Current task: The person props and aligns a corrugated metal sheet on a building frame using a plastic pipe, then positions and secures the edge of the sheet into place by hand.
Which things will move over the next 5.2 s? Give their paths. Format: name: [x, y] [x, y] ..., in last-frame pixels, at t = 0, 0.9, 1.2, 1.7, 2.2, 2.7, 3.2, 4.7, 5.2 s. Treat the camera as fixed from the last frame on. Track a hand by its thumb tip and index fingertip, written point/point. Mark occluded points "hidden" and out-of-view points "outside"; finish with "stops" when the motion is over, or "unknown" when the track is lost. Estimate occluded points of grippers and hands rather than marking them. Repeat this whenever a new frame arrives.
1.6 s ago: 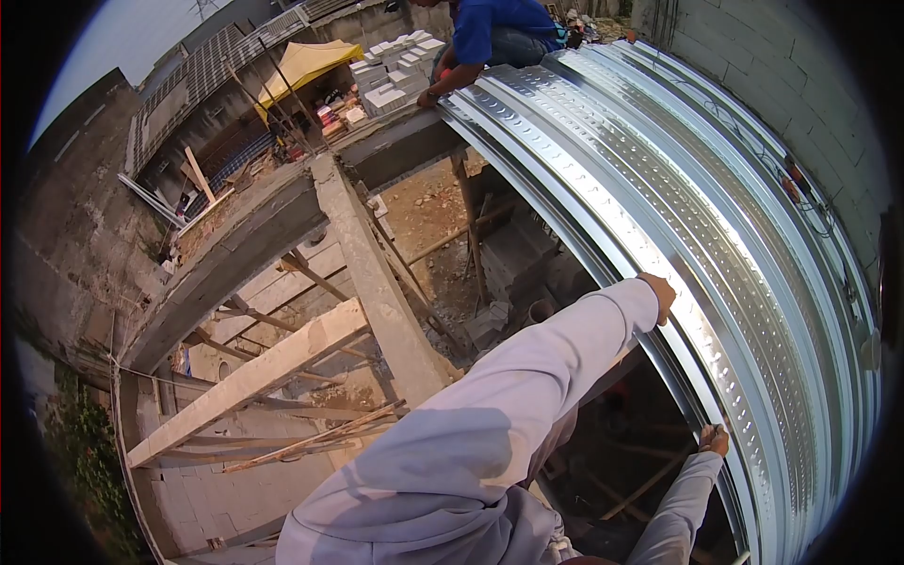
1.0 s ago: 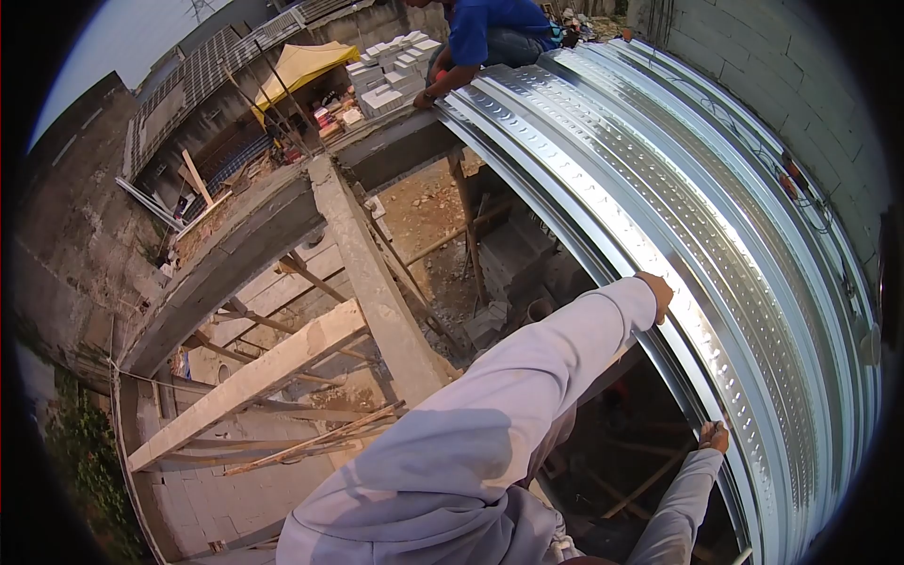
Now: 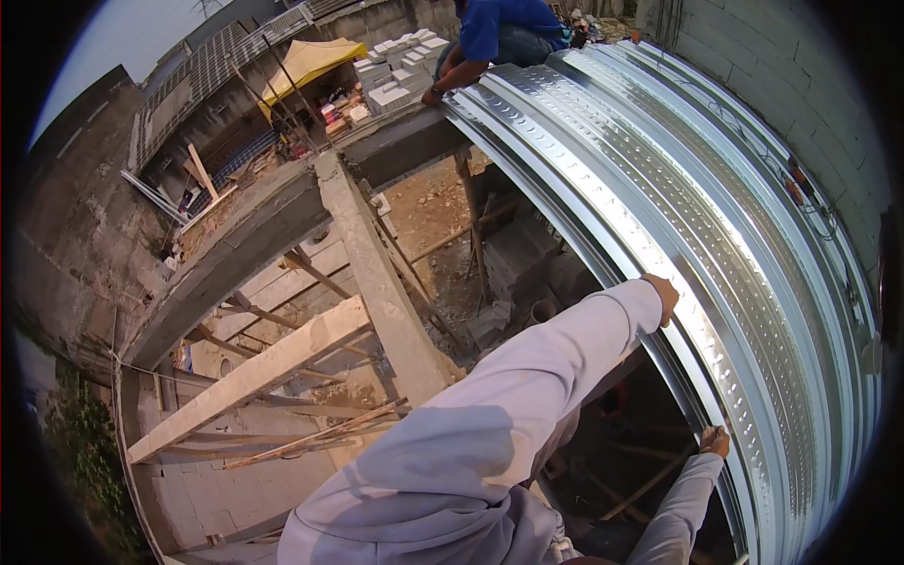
corrugated metal sheet: [696, 253] [696, 254] [696, 253] [696, 254] [695, 253] [711, 278] [739, 338] [687, 259] [687, 259]
left hand: [659, 323]/[656, 311] [660, 325]/[657, 310] [661, 324]/[657, 312] [661, 326]/[657, 312] [681, 350]/[684, 344] [681, 512]/[692, 501] [656, 544]/[662, 534] [664, 443]/[669, 430] [663, 442]/[669, 428]

